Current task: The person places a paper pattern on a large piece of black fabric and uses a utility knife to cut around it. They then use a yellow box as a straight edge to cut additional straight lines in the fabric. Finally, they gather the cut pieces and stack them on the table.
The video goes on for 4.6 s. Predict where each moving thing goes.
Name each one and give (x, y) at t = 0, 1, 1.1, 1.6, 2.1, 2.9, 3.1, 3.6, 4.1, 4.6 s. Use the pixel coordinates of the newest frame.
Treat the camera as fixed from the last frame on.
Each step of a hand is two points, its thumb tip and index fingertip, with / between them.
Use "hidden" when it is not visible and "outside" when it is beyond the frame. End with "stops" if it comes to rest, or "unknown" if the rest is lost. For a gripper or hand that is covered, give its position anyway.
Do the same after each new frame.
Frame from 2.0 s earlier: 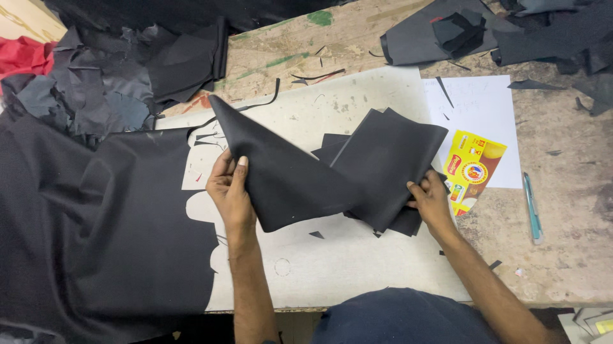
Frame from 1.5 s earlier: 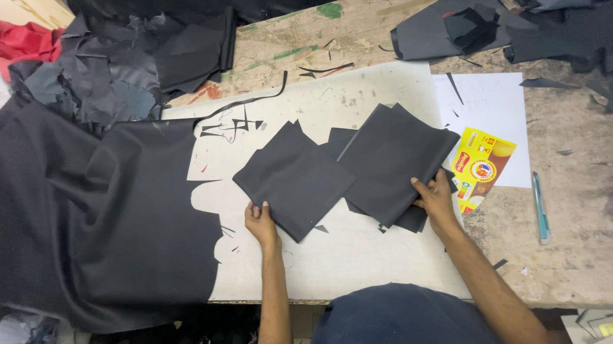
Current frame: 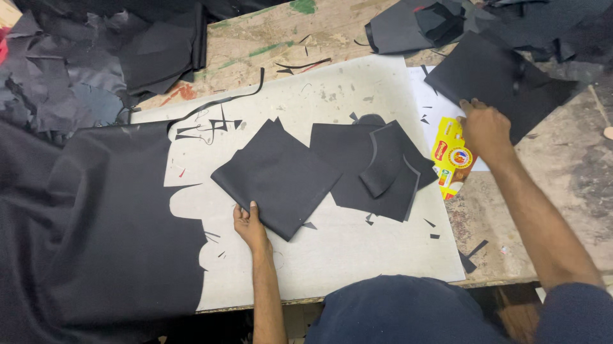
curved black fabric piece: (391, 164) (478, 199) (470, 203) stops
wide black fabric panel: (347, 162) (347, 162) (347, 162) (361, 168) (299, 252) (457, 70) (509, 59) (494, 80) stops
left hand: (253, 203)/(244, 196) (251, 203)/(240, 197) (252, 203)/(240, 197) (255, 203)/(244, 196) (257, 204)/(247, 199) (259, 205)/(245, 200) (259, 206)/(245, 200) (262, 207)/(240, 203) (361, 210)/(349, 189) (371, 189)/(364, 176)
right hand: (456, 123)/(457, 101) (477, 219)/(514, 205) (476, 231)/(520, 216) (390, 180)/(409, 155) (348, 278)/(316, 263) (525, 64)/(550, 35) (539, 88)/(578, 63) (405, 197)/(393, 180) (407, 197)/(396, 181) (410, 184)/(405, 172)

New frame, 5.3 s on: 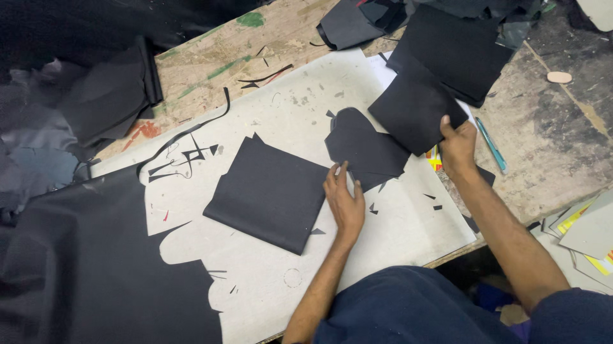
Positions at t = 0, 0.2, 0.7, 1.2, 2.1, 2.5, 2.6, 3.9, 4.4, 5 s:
small rectangular black fabric piece: (417, 107) (431, 89) (373, 137) (396, 98) (370, 140) (368, 138) (369, 137) (461, 168) (447, 27) hidden
angular black fabric piece: (374, 158) (374, 158) (383, 138) (393, 118) (379, 125) (382, 128) (382, 127) hidden hidden hidden
round-ended black fabric piece: (351, 124) (351, 124) (351, 124) (351, 124) (351, 124) (351, 134) (352, 132) (445, 151) (429, 17) hidden
left hand: (359, 183)/(347, 163) (358, 187)/(339, 166) (364, 183)/(343, 172) (371, 179)/(348, 174) (361, 183)/(343, 173) (370, 171)/(363, 160) (371, 172)/(365, 156) (419, 184)/(409, 164) (408, 190)/(395, 172) (380, 256)/(368, 243)
right hand: (442, 119)/(440, 121) (429, 121)/(425, 105) (382, 171)/(368, 152) (407, 111)/(412, 99) (380, 160)/(397, 156) (380, 181)/(373, 147) (383, 167)/(375, 141) (462, 180)/(478, 164) (464, 38)/(496, 4) unknown

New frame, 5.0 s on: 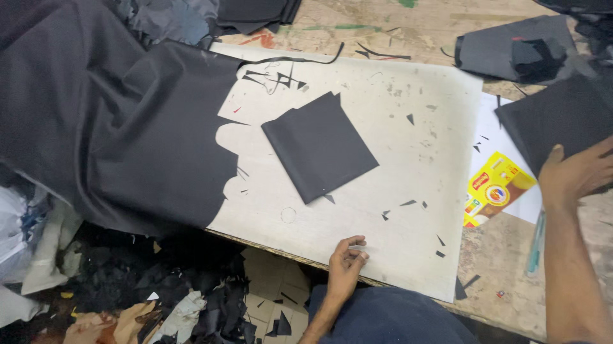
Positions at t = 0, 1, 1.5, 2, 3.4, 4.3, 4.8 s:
stack of black fabric panels: (257, 13) outside outside (298, 0) (413, 204) (417, 206) (409, 202)
bunch of small black fabric cutouts: hidden hidden hidden hidden (380, 207) (350, 210) (339, 223)

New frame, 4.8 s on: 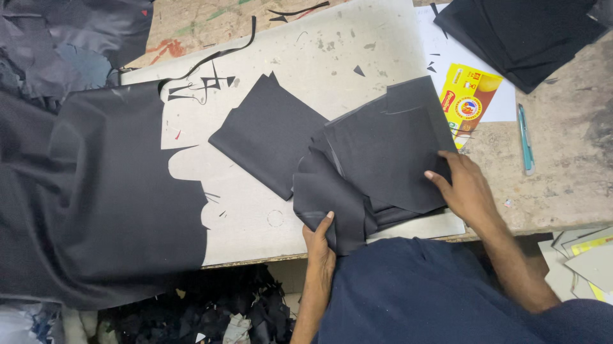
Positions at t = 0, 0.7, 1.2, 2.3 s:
stack of black fabric panels: (388, 153) (384, 150) (385, 154) (405, 147)
bunch of small black fabric cutouts: (330, 203) (309, 213) (307, 211) (264, 236)
black fabric panel with angled corners: (391, 158) (390, 153) (390, 149) (266, 148)
left hand: (331, 213)/(322, 204) (308, 228)/(295, 208) (304, 221)/(294, 203) (266, 249)/(249, 234)
right hand: (425, 176)/(438, 155) (421, 187)/(439, 165) (423, 180)/(432, 166) (299, 171)/(311, 142)

